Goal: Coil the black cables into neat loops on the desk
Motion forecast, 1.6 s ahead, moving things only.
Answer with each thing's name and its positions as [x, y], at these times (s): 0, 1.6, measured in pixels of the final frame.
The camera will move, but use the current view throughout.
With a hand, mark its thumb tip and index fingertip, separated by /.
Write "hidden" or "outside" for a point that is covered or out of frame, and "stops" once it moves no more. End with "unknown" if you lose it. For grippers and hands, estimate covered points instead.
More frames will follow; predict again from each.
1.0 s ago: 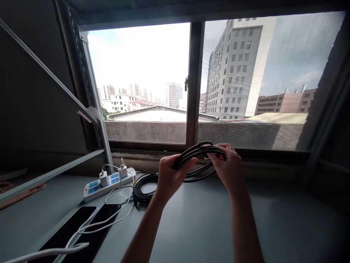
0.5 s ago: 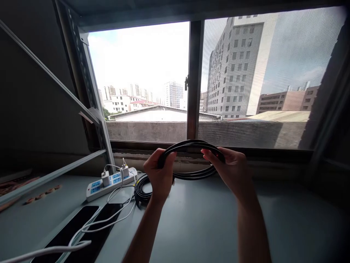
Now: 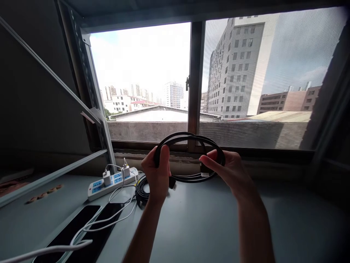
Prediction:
black HDMI cable: [189, 157] [195, 182]
left hand: [167, 147]/[165, 167] [188, 178]/[183, 170]
right hand: [201, 156]/[205, 165] [201, 177]/[202, 178]

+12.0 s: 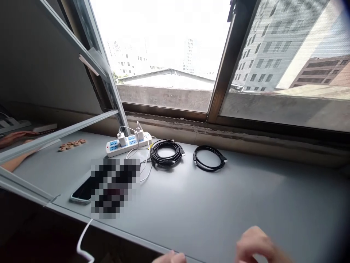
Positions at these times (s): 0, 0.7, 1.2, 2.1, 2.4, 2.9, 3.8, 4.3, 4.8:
black HDMI cable: [166, 151] [166, 151] [167, 152] [165, 145] [161, 141] [211, 189] [215, 209] [233, 197] [249, 159]

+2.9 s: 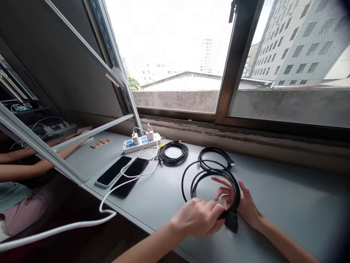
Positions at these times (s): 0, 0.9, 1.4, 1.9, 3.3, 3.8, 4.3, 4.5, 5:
black HDMI cable: [211, 188] [215, 209] [231, 199] [236, 159] [233, 138] [235, 130] [235, 130] [230, 122] [216, 144]
right hand: [236, 178]/[212, 183] [219, 183]/[211, 191] [244, 200]/[240, 188] [249, 151]/[248, 165] outside/[317, 105] outside outside [338, 101]/[321, 87] [236, 129]/[234, 107]

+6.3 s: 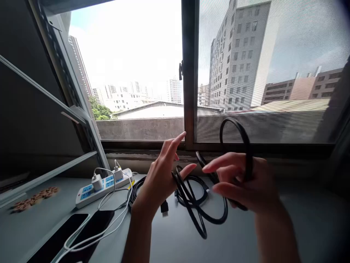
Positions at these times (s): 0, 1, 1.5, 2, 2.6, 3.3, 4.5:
black HDMI cable: [213, 183] [191, 184] [203, 162] [201, 160] [182, 153] [183, 151] [186, 157]
left hand: [193, 168]/[186, 135] [184, 150]/[177, 148] [183, 153]/[180, 138] [182, 149]/[177, 149] [165, 149]/[153, 172] [163, 149]/[153, 178] [167, 147]/[158, 169]
right hand: [209, 184]/[205, 173] [188, 190]/[182, 161] [210, 155]/[201, 148] [211, 159]/[209, 152] [195, 154]/[194, 157] [202, 151]/[204, 149] [197, 153]/[198, 158]

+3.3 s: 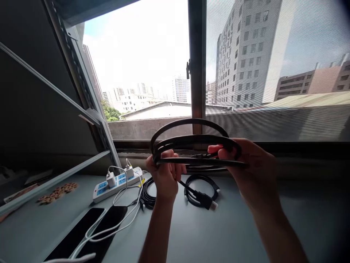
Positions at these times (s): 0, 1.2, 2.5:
black HDMI cable: [196, 149] [199, 155] [210, 175]
left hand: [175, 147]/[166, 175] [179, 144]/[170, 167] [196, 143]/[184, 162]
right hand: [216, 149]/[218, 146] [208, 151]/[209, 156] [204, 149]/[196, 140]

